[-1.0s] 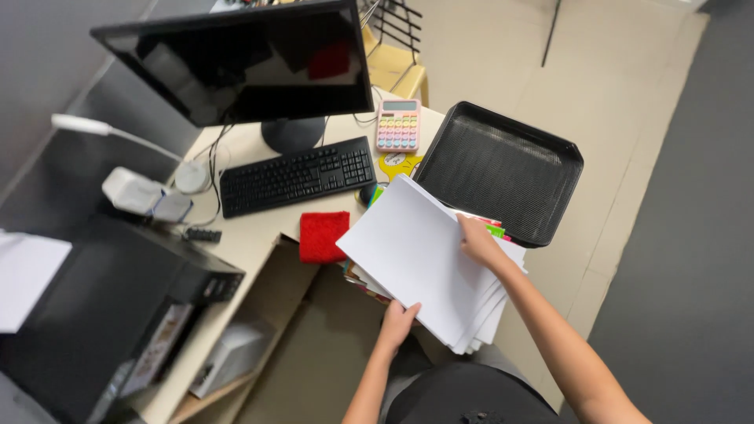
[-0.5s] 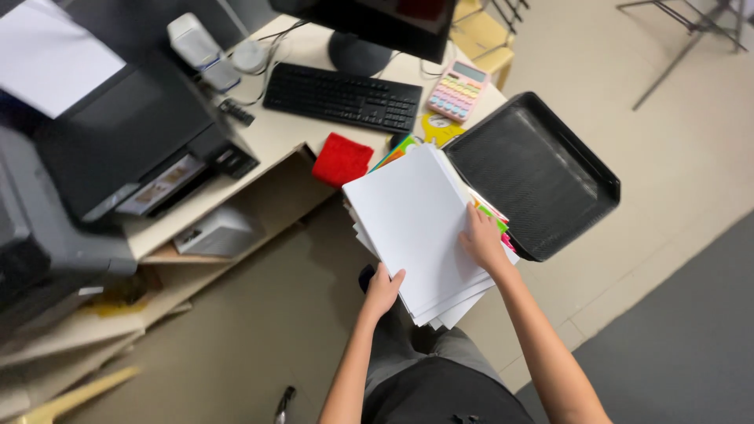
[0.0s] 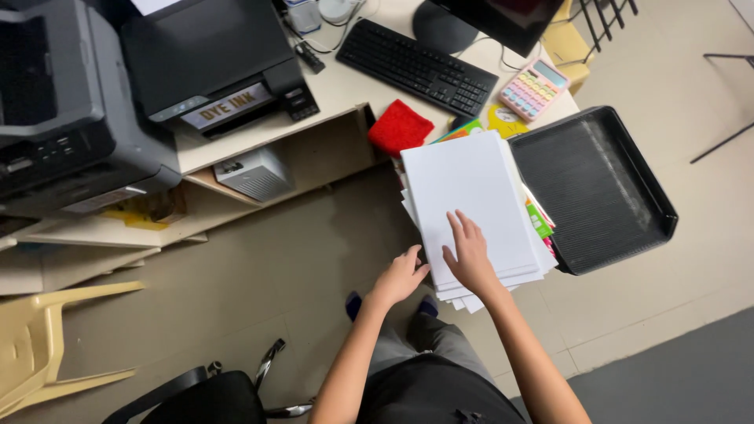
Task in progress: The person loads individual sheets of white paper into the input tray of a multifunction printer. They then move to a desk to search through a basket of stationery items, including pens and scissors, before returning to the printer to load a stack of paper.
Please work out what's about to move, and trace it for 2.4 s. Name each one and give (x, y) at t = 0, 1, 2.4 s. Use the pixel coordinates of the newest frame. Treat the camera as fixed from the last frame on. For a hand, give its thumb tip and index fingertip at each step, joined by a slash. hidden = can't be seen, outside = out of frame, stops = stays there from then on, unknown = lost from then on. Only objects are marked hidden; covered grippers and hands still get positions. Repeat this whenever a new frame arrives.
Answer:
left hand: (427, 266)/(417, 245) (289, 247)/(278, 222) (283, 238)/(251, 192)
right hand: (444, 250)/(450, 214) (334, 244)/(356, 214) (335, 237)/(375, 187)

